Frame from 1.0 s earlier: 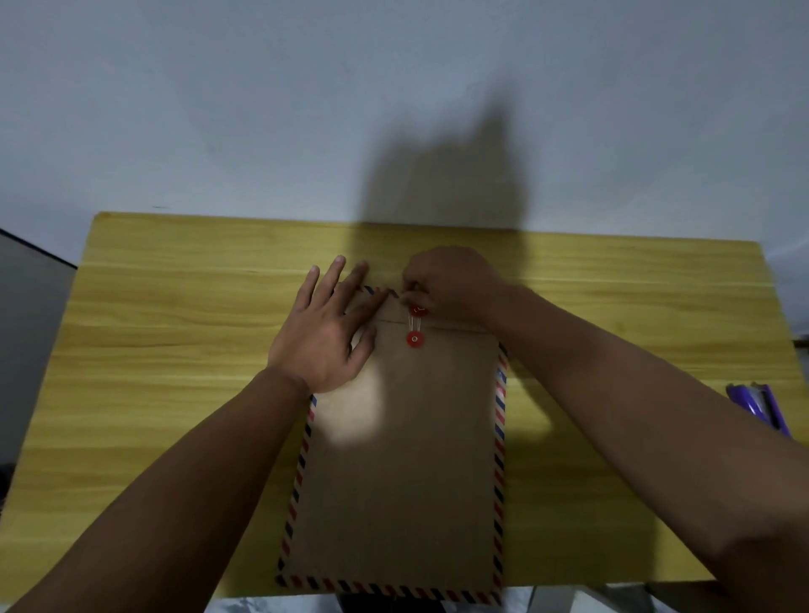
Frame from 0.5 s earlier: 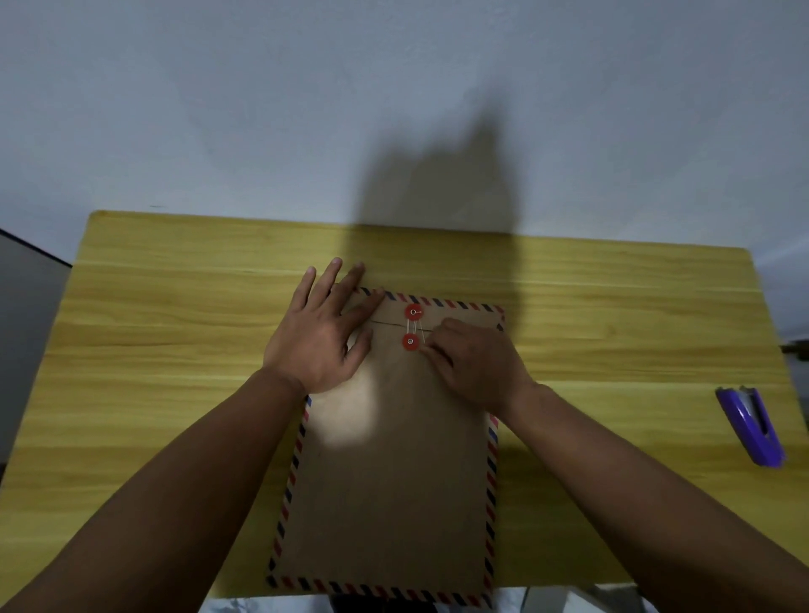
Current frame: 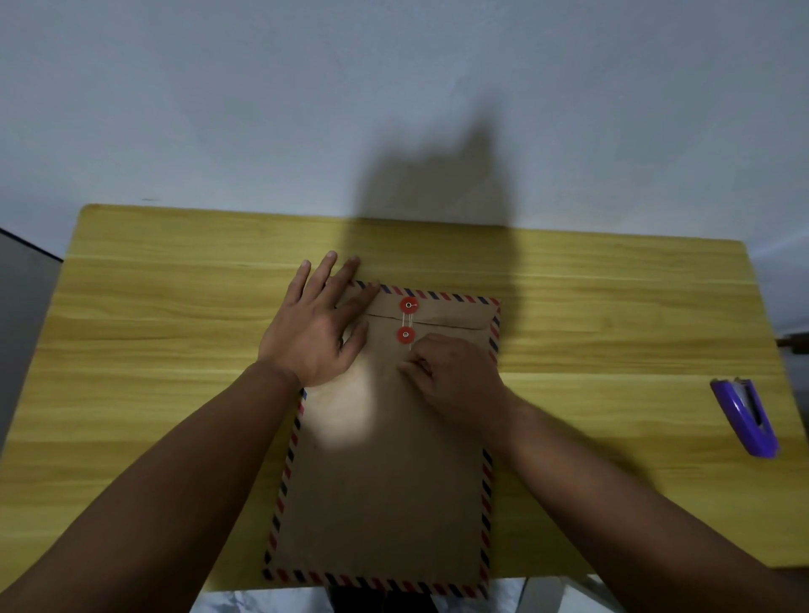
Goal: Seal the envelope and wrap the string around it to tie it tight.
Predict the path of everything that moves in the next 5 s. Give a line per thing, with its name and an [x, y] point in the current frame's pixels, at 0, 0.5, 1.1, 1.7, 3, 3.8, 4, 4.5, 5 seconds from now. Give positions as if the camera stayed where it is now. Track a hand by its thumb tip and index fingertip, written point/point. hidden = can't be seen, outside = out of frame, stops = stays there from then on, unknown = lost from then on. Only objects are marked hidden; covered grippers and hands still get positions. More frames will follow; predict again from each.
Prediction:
brown string-tie envelope with striped border: [389, 432] [393, 429] [393, 428] [395, 425] [399, 487] outside [521, 570] [487, 425] [486, 375]
left hand: [362, 319]/[373, 282] [353, 321]/[372, 282] [352, 321]/[372, 283] [354, 321]/[372, 283] [384, 494]/[364, 424] outside/[441, 589] outside/[434, 553] [408, 434]/[404, 429] [407, 412]/[418, 382]
right hand: [404, 359]/[418, 368] [372, 315]/[381, 314] [385, 300]/[402, 299] [399, 285]/[421, 289] [466, 465]/[481, 440] [598, 554]/[648, 453] [627, 572]/[600, 503] [553, 415]/[557, 396] [554, 384]/[569, 362]

